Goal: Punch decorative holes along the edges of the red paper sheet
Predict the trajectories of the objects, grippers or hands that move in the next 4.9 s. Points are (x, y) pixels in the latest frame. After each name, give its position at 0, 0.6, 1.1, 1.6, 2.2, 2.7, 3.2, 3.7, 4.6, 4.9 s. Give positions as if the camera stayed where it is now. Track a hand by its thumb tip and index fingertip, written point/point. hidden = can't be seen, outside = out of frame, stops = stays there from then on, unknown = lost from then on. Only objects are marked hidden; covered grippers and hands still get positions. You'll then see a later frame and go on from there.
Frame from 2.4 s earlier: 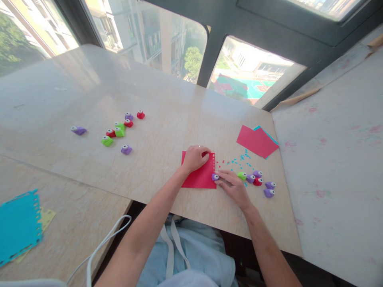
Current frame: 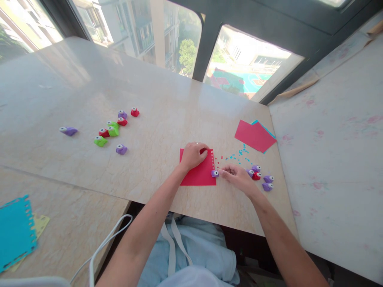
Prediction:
purple craft punch: (215, 174) (215, 173) (215, 174) (215, 174) (214, 173) (214, 174) (215, 174) (215, 174) (235, 172) (235, 170)
right hand: (219, 171)/(221, 174) (217, 171)/(225, 179) (216, 170)/(226, 179) (216, 171)/(227, 179) (215, 172)/(227, 179) (215, 172)/(227, 179) (215, 173)/(227, 179) (215, 177)/(216, 170) (235, 174)/(236, 169) (236, 172)/(236, 167)

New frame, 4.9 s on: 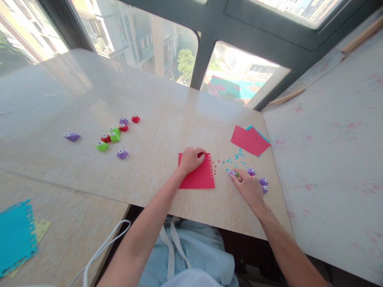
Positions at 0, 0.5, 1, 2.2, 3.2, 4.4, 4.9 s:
red paper sheet with punched edge: (197, 173) (197, 173) (197, 176) (197, 175) (212, 159) (195, 151) (196, 153)
left hand: (204, 155)/(207, 155) (204, 156)/(207, 156) (203, 156)/(207, 155) (203, 155)/(206, 153) (193, 149)/(189, 139) (185, 146)/(187, 147) (190, 155)/(188, 161)
right hand: (233, 176)/(234, 171) (212, 178)/(212, 179) (210, 180)/(212, 184) (210, 180)/(213, 183) (221, 177)/(218, 179) (215, 178)/(211, 181) (180, 166)/(179, 167)

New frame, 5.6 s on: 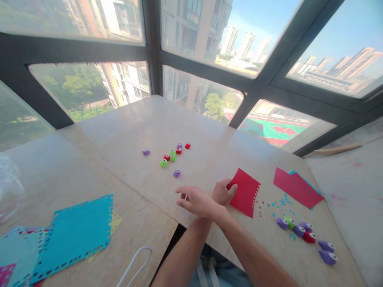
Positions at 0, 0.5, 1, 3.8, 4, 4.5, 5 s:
red paper sheet with punched edge: (244, 192) (244, 192) (246, 185) (240, 179) (239, 183) (240, 186) (243, 188)
red craft punch: (167, 157) (167, 157) (168, 157) (232, 180) (268, 196) (267, 210) (263, 211)
left hand: (236, 186)/(234, 191) (235, 186)/(236, 190) (240, 185)/(239, 188) (230, 177)/(228, 176) (231, 178)/(231, 178) (233, 180)/(230, 180) (235, 182)/(232, 183)
right hand: (179, 201)/(172, 195) (180, 177)/(176, 168) (171, 160)/(167, 154) (233, 184)/(231, 179) (271, 199)/(266, 190) (269, 211)/(262, 205) (265, 214)/(259, 204)

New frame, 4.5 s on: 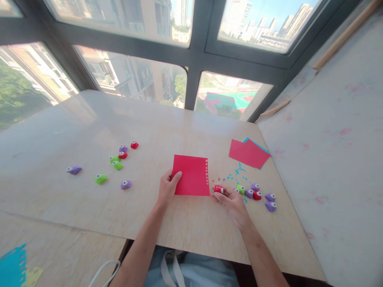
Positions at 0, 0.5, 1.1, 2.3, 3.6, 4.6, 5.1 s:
red paper sheet with punched edge: (191, 175) (194, 176) (195, 179) (196, 181) hidden (196, 180) (196, 180)
left hand: (181, 172)/(182, 171) (184, 173)/(185, 174) (186, 175)/(187, 176) (188, 177)/(187, 179) unknown

